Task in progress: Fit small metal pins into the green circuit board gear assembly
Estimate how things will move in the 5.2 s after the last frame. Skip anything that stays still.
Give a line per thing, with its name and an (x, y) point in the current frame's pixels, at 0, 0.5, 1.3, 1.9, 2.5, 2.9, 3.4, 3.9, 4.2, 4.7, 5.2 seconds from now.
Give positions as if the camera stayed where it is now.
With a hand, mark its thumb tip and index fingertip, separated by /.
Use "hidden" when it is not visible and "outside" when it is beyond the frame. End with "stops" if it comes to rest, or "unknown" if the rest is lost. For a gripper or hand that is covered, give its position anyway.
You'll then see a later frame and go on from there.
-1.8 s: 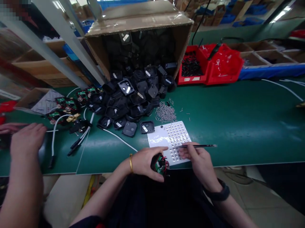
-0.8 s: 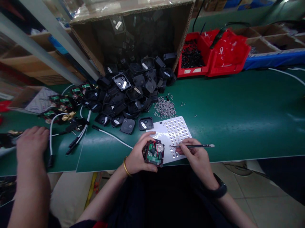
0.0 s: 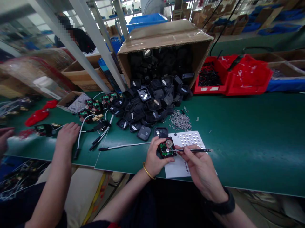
green circuit board assembly in black housing: (166, 148) (167, 148) (167, 148) (166, 147) (163, 149) (166, 150) (168, 154) (167, 150) (167, 149) (167, 151) (166, 151)
black metal tweezers: (191, 150) (192, 150) (191, 149) (193, 149) (179, 150) (180, 146) (175, 136) (176, 134) (178, 136) stops
left hand: (175, 161)/(165, 140) (176, 161)/(165, 140) (175, 160)/(165, 139) (170, 157)/(167, 147) (165, 161)/(155, 141) (168, 162)/(160, 141) (170, 164)/(164, 143) (170, 161)/(165, 140) (170, 161)/(164, 140) (170, 162)/(165, 142) (169, 161)/(166, 139)
right hand: (185, 148)/(186, 149) (184, 147)/(185, 148) (181, 147)/(182, 147) (181, 148)/(180, 148) (172, 154)/(168, 138) (174, 149)/(168, 139) (168, 142)/(175, 143) (170, 138)/(173, 141) (173, 141)/(170, 140) (172, 141)/(169, 142) (172, 141)/(173, 143)

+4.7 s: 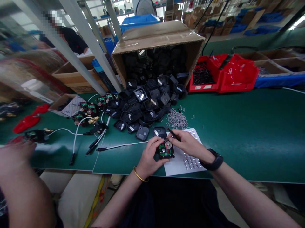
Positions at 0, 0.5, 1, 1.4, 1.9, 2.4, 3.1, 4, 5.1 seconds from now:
black metal tweezers: (174, 135) (174, 135) (175, 139) (174, 136) (170, 134) (171, 134) (172, 132) (167, 135) (170, 134)
right hand: (170, 139)/(167, 141) (170, 139)/(171, 141) (172, 148)/(164, 138) (170, 142)/(167, 141) (170, 140)/(169, 142) stops

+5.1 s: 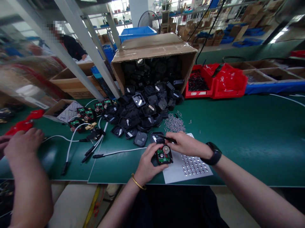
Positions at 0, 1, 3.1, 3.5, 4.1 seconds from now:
green circuit board assembly in black housing: (163, 155) (160, 153) (173, 155) (171, 151) (169, 150)
black metal tweezers: (169, 139) (171, 94) (179, 142) (180, 145) (182, 150)
black plastic cover: hidden (172, 101) (173, 151) (172, 148) (169, 148)
left hand: (167, 166)/(163, 145) (166, 164)/(157, 141) (181, 165)/(171, 137) (175, 161)/(163, 139) (165, 139)/(170, 138)
right hand: (168, 143)/(168, 145) (168, 107)/(170, 96) (176, 150)/(173, 140) (173, 153)/(172, 146) (170, 153)/(171, 152)

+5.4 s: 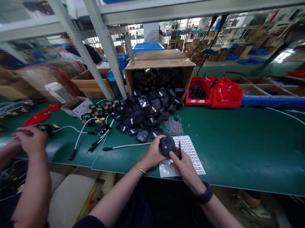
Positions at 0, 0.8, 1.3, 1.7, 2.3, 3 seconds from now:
black metal tweezers: hidden (180, 150) (222, 159) (193, 159) (189, 160) (191, 161)
black plastic cover: (168, 146) (172, 152) (191, 147) stops

